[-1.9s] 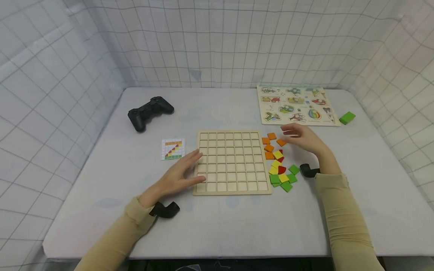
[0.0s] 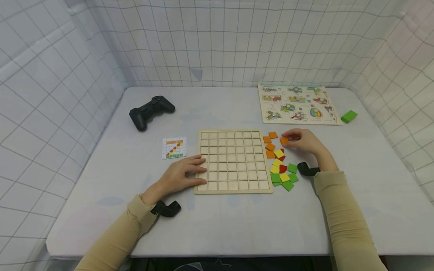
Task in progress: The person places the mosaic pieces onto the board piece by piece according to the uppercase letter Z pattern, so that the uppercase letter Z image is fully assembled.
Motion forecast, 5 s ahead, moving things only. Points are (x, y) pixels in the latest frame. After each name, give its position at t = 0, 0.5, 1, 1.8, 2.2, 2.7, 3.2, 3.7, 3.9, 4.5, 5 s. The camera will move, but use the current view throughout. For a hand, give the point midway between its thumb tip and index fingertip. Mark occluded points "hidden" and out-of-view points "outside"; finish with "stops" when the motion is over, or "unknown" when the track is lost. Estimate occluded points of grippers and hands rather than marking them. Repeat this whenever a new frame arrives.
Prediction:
orange square mosaic tile: (284, 141) (287, 141) (283, 138) (230, 122) (214, 136) (213, 141) stops
right hand: (275, 141) (277, 142) (275, 136) (225, 121) (208, 133) (206, 138) (211, 133) (241, 119) (248, 118) (262, 120) (265, 123)

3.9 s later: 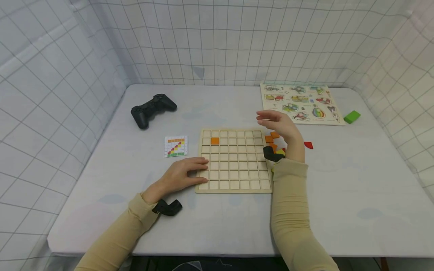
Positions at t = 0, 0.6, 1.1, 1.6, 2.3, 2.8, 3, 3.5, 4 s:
orange square mosaic tile: (275, 135) (275, 135) (275, 135) (275, 135) (275, 135) (278, 134) (277, 130) (256, 123) (229, 131)
right hand: (251, 118) (265, 120) (267, 123) (268, 126) (267, 132) (269, 134) (269, 133) (250, 120) (224, 129)

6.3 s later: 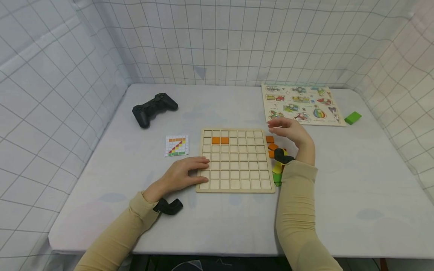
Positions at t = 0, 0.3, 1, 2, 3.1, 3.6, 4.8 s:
orange square mosaic tile: (270, 139) (270, 139) (270, 139) (270, 139) (271, 136) (261, 129) (234, 140)
right hand: (263, 127) (263, 129) (262, 134) (262, 137) (264, 135) (255, 127) (228, 137)

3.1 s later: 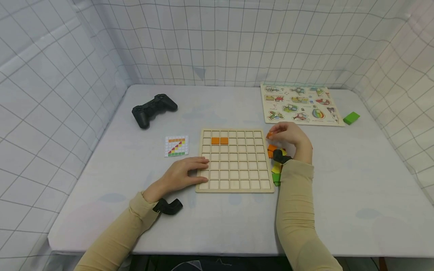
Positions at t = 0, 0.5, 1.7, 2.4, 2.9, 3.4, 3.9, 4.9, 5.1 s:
orange square mosaic tile: (271, 136) (260, 130) (233, 141) stops
right hand: (263, 135) (254, 128) (227, 137) (245, 123) (258, 129) (264, 136) (264, 141) (264, 144) (264, 145)

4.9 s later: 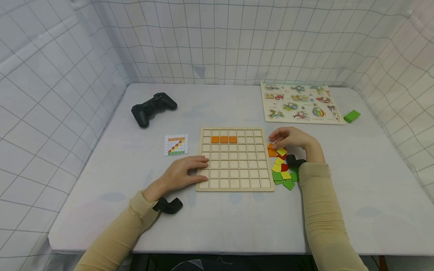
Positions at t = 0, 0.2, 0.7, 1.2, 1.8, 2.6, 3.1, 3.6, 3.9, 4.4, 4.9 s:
orange square mosaic tile: (272, 147) (272, 147) (272, 146) (271, 144) (251, 131) (243, 138) stops
right hand: (264, 143) (264, 144) (264, 146) (264, 144) (245, 132) (237, 136) (235, 137) (240, 138) (249, 138) (261, 143) (264, 148)

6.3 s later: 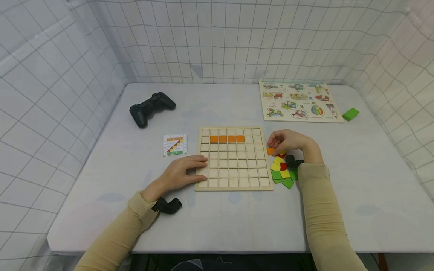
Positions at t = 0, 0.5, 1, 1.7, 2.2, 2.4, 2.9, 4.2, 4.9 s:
orange square mosaic tile: (271, 151) (270, 146) (271, 143) (257, 135) (250, 137) stops
right hand: (264, 150) (263, 146) (262, 143) (251, 132) (245, 133) (245, 135) (246, 133) (274, 142) (273, 148)

